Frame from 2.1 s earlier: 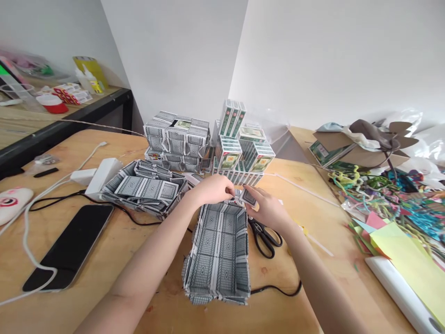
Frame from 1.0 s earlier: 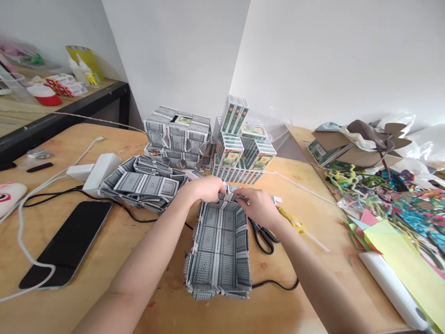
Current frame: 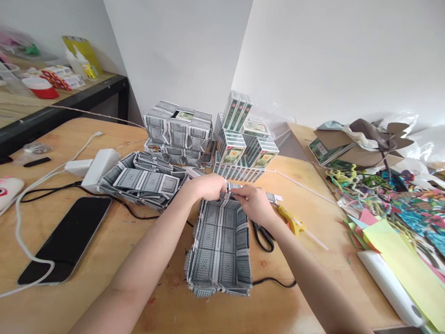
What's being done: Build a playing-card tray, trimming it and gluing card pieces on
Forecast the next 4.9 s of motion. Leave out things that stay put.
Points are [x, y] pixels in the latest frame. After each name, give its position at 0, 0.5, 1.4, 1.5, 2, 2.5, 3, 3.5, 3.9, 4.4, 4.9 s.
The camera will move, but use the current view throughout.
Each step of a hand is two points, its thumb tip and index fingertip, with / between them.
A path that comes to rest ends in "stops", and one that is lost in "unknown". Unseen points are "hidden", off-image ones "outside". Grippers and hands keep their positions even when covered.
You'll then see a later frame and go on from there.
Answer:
left hand: [216, 198]/[219, 202] [218, 199]/[217, 202] [217, 197]/[217, 204] [218, 198]/[218, 204] [221, 196]/[227, 200] [222, 199]/[232, 196] [226, 202]/[227, 204] [225, 202]/[227, 204] [226, 202]/[232, 201] [228, 201]/[234, 191] [205, 191]/[214, 186]
right hand: [237, 196]/[227, 194] [244, 195]/[230, 192] [244, 202]/[236, 203] [245, 202]/[238, 204] [244, 204]/[237, 203] [241, 204]/[235, 203] [246, 203]/[238, 203] [244, 205]/[237, 205] [245, 208]/[235, 204] [240, 205]/[232, 202] [238, 204]/[232, 200]

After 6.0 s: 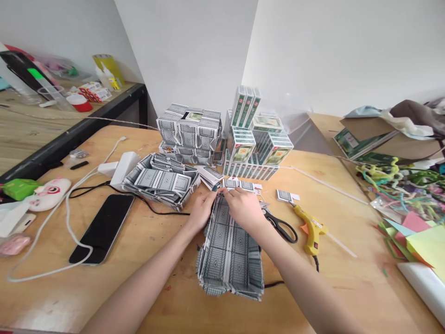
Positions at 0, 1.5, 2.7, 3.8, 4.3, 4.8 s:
playing-card tray: [230, 246] [232, 243] [246, 236] [245, 213] [242, 215] [240, 216]
yellow hot glue gun: [311, 226] [311, 226] [311, 226] [310, 225] [312, 223] [330, 202]
left hand: [218, 192]/[226, 192] [223, 193]/[230, 191] [231, 197]/[240, 199] [234, 184]/[237, 173] [231, 176]/[232, 167] [229, 178]/[230, 165]
right hand: [231, 200]/[224, 195] [253, 200]/[245, 198] [277, 204]/[268, 206] [300, 228]/[316, 238] [303, 221]/[319, 232] [324, 209]/[327, 216]

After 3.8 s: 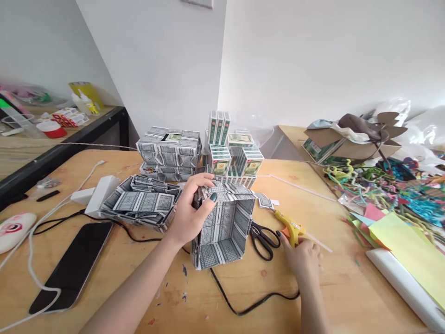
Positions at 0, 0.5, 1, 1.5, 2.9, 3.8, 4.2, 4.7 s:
playing-card tray: [222, 225] [221, 227] [220, 228] [221, 229] [221, 229] [218, 234] stops
yellow hot glue gun: [292, 228] [294, 226] [302, 204] [267, 181] [266, 183] [275, 184] [294, 182] [276, 166]
left hand: [211, 198]/[213, 189] [209, 192]/[209, 183] [207, 194]/[208, 181] [208, 195]/[210, 182] [208, 195]/[215, 184] [204, 199]/[219, 198] stops
right hand: [282, 232]/[298, 240] [285, 225]/[301, 234] [297, 211]/[301, 218] [263, 196]/[278, 189] [278, 200]/[278, 199] [270, 199]/[289, 197] [275, 201]/[309, 193] [258, 184]/[273, 184]

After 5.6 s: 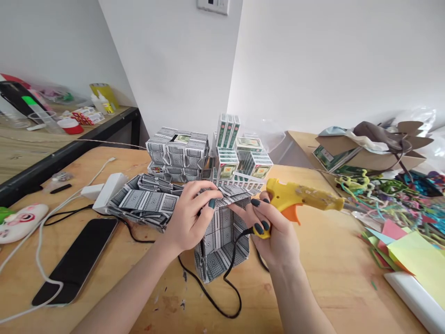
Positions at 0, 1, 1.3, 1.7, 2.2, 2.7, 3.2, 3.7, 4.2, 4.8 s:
yellow hot glue gun: [296, 197] [311, 200] [315, 202] [316, 202] [315, 203] [316, 203] [319, 203] stops
left hand: [209, 204]/[223, 200] [212, 210]/[227, 205] [213, 211]/[227, 205] [213, 212]/[228, 205] [213, 210]/[228, 203] [214, 212]/[228, 199] [215, 214]/[229, 205] stops
right hand: [256, 201]/[265, 205] [270, 203]/[279, 204] [270, 205]/[281, 206] [271, 206]/[280, 205] [272, 205]/[278, 203] [274, 206]/[281, 203] [277, 208]/[287, 204] stops

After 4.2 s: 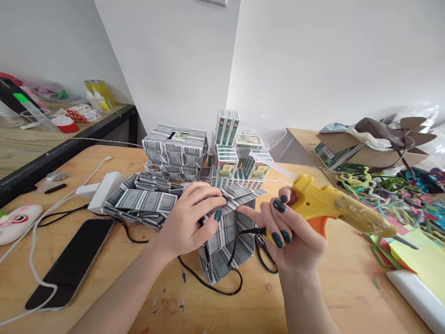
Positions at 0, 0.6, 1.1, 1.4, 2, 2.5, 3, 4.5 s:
yellow hot glue gun: [325, 204] [326, 204] [325, 204] [328, 205] [329, 203] [333, 204] [334, 204] [305, 183]
left hand: [214, 216]/[228, 206] [214, 215]/[228, 207] [213, 216]/[228, 208] [214, 216]/[228, 208] [215, 217]/[228, 205] [215, 217]/[232, 207] [215, 217]/[233, 207] [213, 209]/[226, 197]
right hand: [280, 207]/[288, 204] [280, 208]/[287, 203] [280, 207]/[286, 204] [280, 206]/[288, 204] [282, 207]/[289, 203] [282, 207]/[291, 207] [283, 208]/[291, 205] [290, 189]/[289, 186]

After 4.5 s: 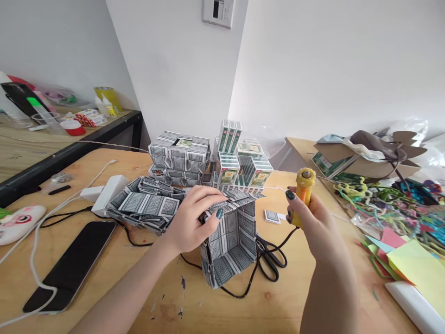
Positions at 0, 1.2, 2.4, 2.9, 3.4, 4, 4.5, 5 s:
yellow hot glue gun: [303, 190] [284, 195] [279, 197] [280, 194] [279, 193] [284, 192] [286, 192] [288, 192]
right hand: [289, 195]/[288, 193] [283, 206]/[297, 216] [291, 219]/[300, 228] [270, 214]/[298, 221] [280, 208]/[298, 219] [288, 209]/[308, 221] [290, 210]/[308, 221] [295, 208]/[314, 222]

